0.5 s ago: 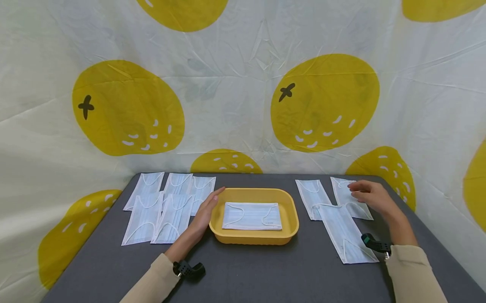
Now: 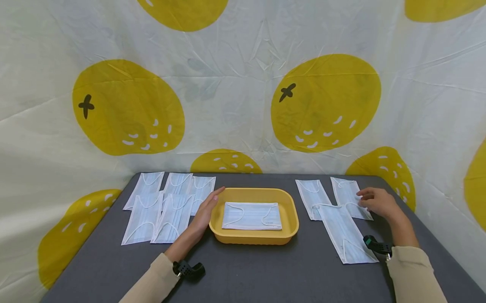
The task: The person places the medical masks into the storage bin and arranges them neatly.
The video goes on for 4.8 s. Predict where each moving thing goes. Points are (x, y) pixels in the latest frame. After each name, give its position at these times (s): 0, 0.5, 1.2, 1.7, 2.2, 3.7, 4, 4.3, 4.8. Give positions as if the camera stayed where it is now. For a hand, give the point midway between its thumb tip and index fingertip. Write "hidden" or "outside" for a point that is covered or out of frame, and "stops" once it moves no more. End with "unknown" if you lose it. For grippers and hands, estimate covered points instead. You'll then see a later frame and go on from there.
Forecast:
light blue medical mask: (351, 198) (351, 198) (352, 199) (353, 199) (353, 197) (357, 191) (358, 189) (358, 185) (355, 181)
right hand: (366, 200) (372, 204) (372, 204) (369, 201) (364, 199) (365, 193) (365, 189) (365, 186) (362, 181)

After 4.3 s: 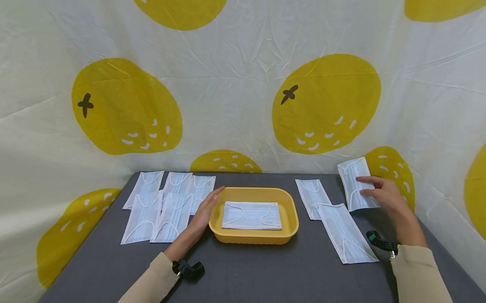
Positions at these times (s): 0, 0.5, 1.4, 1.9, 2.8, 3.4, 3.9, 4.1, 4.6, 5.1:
light blue medical mask: (358, 183) (355, 179) (339, 173) (326, 173) (306, 176) (289, 178) (274, 184) (270, 189) (261, 199) (256, 208)
right hand: (365, 185) (362, 180) (346, 176) (334, 177) (316, 180) (300, 181) (285, 189) (280, 192) (272, 199) (266, 206)

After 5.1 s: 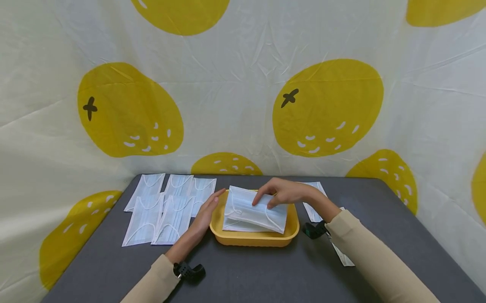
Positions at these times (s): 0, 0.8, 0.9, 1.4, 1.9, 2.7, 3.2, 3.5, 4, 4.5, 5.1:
right hand: (266, 208) (262, 210) (262, 210) (262, 210) (262, 211) (261, 209) (259, 206) (260, 203) (267, 198) (299, 191) (335, 194)

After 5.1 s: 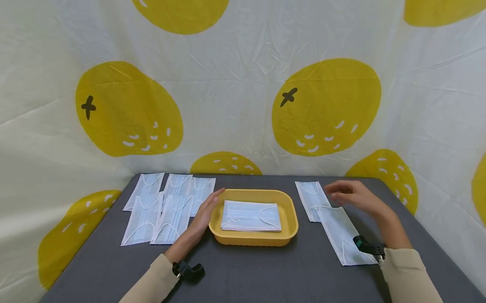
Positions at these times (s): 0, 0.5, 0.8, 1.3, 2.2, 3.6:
right hand: (334, 193) (342, 203) (342, 207) stops

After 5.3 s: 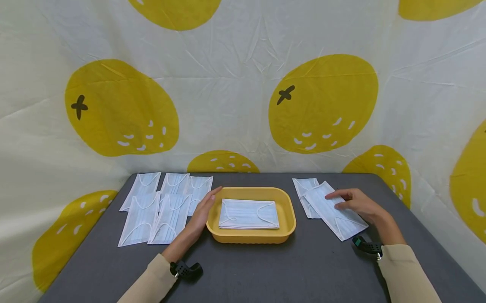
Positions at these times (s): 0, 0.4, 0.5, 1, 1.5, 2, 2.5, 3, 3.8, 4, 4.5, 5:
light blue medical mask: (335, 210) (335, 209) (334, 207) (334, 202) (335, 198) (334, 194) (332, 192) (330, 190) (318, 184) (311, 183) (299, 180) (287, 180)
right hand: (336, 203) (337, 203) (336, 202) (336, 197) (336, 192) (335, 188) (333, 186) (330, 184) (317, 179) (310, 178) (297, 176) (284, 175)

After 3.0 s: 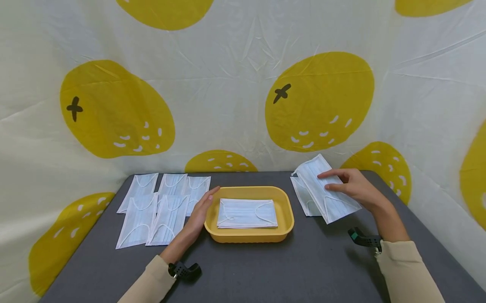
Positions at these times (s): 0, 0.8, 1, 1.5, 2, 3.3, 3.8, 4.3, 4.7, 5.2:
light blue medical mask: (327, 189) (315, 183) (309, 182) (296, 179) (285, 179) (252, 199) (248, 207) (246, 209) stops
right hand: (327, 183) (314, 178) (308, 177) (294, 175) (282, 175) (251, 198) (248, 206) (247, 208) (248, 206) (245, 201)

